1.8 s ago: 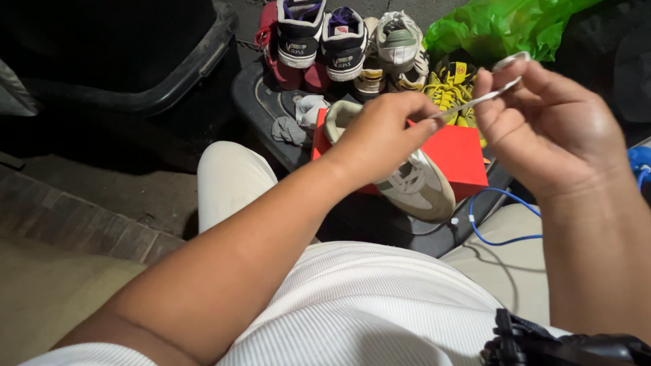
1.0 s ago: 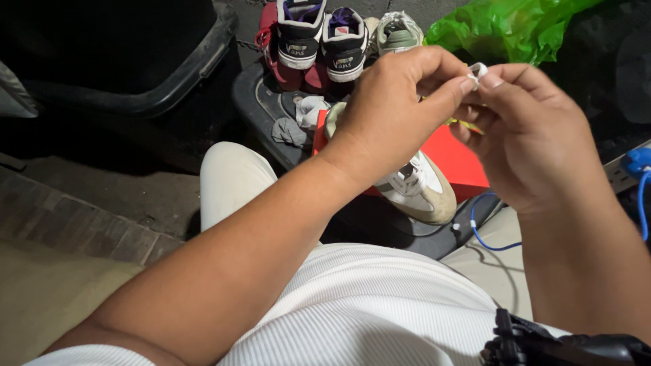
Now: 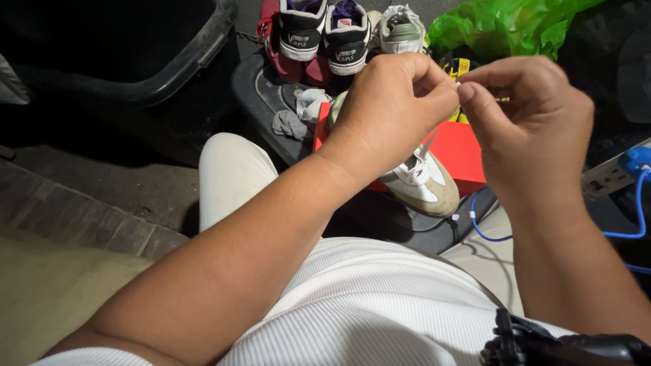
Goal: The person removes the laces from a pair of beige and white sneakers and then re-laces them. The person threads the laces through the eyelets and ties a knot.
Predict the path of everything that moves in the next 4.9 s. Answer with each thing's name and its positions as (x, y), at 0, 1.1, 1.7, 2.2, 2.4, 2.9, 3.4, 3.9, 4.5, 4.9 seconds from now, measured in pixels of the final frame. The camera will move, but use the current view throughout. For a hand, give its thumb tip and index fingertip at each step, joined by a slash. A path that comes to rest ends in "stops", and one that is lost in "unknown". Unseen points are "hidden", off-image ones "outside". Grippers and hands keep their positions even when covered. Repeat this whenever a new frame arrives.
beige and white sneaker: (409, 171) (409, 171) (409, 171) (409, 171) (409, 171) (409, 171) (397, 161) (385, 143) (394, 150) (398, 149)
white shoelace: (457, 85) (453, 97) (452, 88) (451, 89) (451, 90) (447, 85) (419, 130) (378, 142) (390, 143) (390, 141)
left hand: (459, 89)/(443, 99) (449, 102)/(440, 111) (446, 87)/(442, 98) (449, 89)/(445, 90) (449, 94)/(443, 92) (423, 73)/(417, 67) (357, 130)/(371, 121) (364, 142)/(376, 128) (381, 152)/(383, 133) (382, 150)/(384, 127)
right hand: (464, 85)/(472, 82) (457, 96)/(456, 96) (460, 93)/(459, 86) (456, 95)/(460, 82) (453, 94)/(462, 86) (481, 81)/(495, 82) (444, 119)/(449, 89) (377, 158)/(390, 157) (412, 138)/(410, 145) (416, 137)/(419, 147)

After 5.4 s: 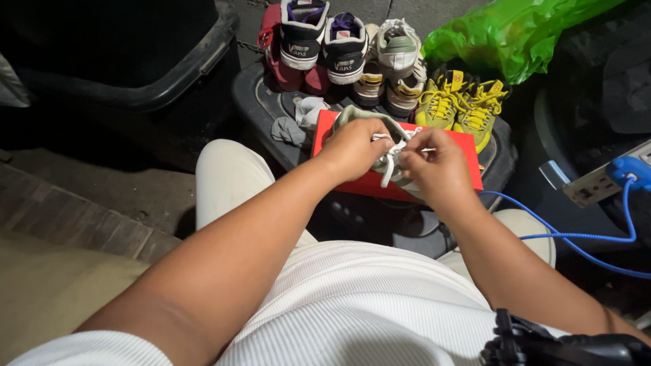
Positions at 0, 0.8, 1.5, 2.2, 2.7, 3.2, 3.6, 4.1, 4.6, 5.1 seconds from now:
left hand: (388, 144)/(385, 143) (387, 137)/(376, 118) (395, 154)/(396, 149) (389, 158)/(390, 151) (388, 158)/(385, 151) (387, 157)/(382, 151) (384, 159)/(382, 151) (385, 159)/(381, 151) (385, 155)/(382, 148) (383, 153)/(377, 151)

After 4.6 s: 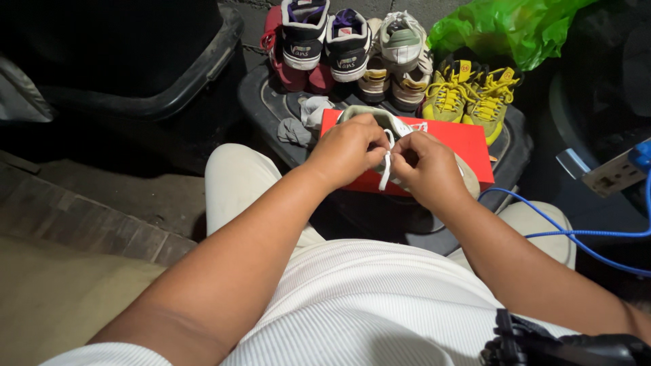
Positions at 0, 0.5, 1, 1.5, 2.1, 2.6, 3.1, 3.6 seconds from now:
white shoelace: (388, 157) (388, 157) (389, 160) (383, 177) (385, 170) (382, 180) (382, 184) (388, 150)

